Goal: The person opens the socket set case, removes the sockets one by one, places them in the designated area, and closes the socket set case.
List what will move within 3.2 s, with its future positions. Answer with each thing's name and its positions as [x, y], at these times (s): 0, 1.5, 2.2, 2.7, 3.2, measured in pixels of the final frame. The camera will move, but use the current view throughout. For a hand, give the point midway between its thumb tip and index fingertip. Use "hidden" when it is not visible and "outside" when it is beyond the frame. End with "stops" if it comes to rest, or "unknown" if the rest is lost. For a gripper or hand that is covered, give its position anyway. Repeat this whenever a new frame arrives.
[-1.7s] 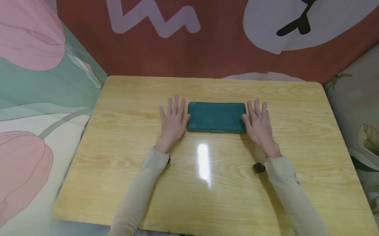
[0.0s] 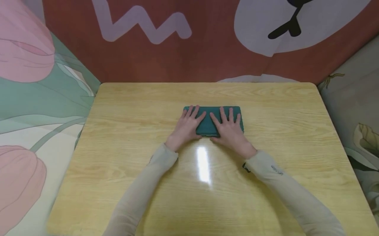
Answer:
green socket set case: [213, 121] [213, 120] [213, 120] [216, 124] [219, 128]
left hand: [206, 125] [205, 123] [205, 125] [185, 121] [195, 130]
right hand: [212, 126] [213, 123] [215, 132] [218, 123] [224, 116]

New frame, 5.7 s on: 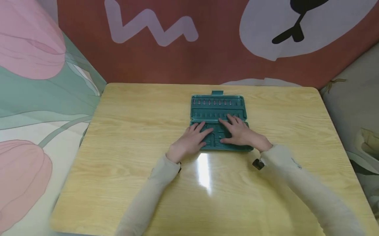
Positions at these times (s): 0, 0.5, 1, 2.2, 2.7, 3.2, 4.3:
small metal socket: [230, 102] [230, 102] [230, 102] [232, 104] [231, 105] [231, 104] [245, 100]
right hand: [221, 128] [220, 133] [222, 132] [235, 101] [234, 102] [233, 102] [248, 96]

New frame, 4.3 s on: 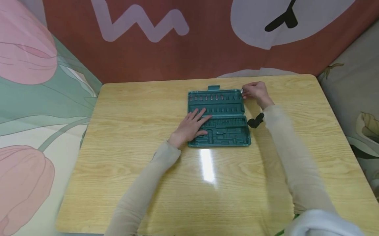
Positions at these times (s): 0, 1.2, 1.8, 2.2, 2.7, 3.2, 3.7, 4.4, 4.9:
right hand: [245, 87] [248, 97] [249, 96] [250, 96] [250, 91] [226, 94] [225, 98] [225, 97] [227, 95]

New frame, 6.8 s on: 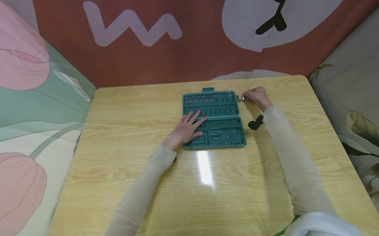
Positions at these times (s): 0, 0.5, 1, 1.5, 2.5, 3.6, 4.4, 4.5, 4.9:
right hand: [244, 95] [244, 98] [244, 96] [245, 95] [246, 96] [214, 97] stops

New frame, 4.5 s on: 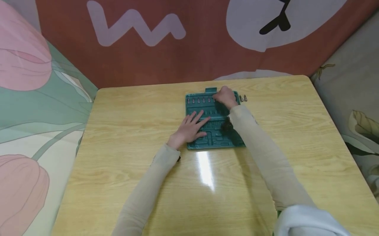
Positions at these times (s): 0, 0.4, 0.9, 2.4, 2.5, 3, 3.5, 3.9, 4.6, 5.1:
small metal socket: [214, 100] [214, 97] [215, 97] [250, 99] stops
right hand: [217, 98] [218, 96] [217, 93] [251, 96] [251, 96] [252, 97] [255, 98] [257, 97] [215, 97] [212, 98]

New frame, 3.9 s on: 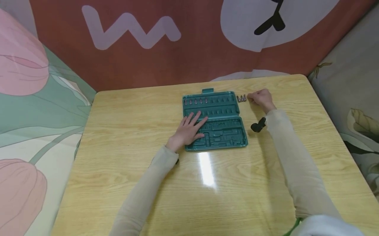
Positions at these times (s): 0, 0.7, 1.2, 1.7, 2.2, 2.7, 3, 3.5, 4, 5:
small metal socket: [206, 101] [206, 101] [205, 100] [206, 100] [206, 99] [217, 98] [234, 96] [250, 99] stops
right hand: [254, 98] [212, 97] [209, 99] [209, 97] [208, 96] [220, 93] [237, 91] [252, 95] stops

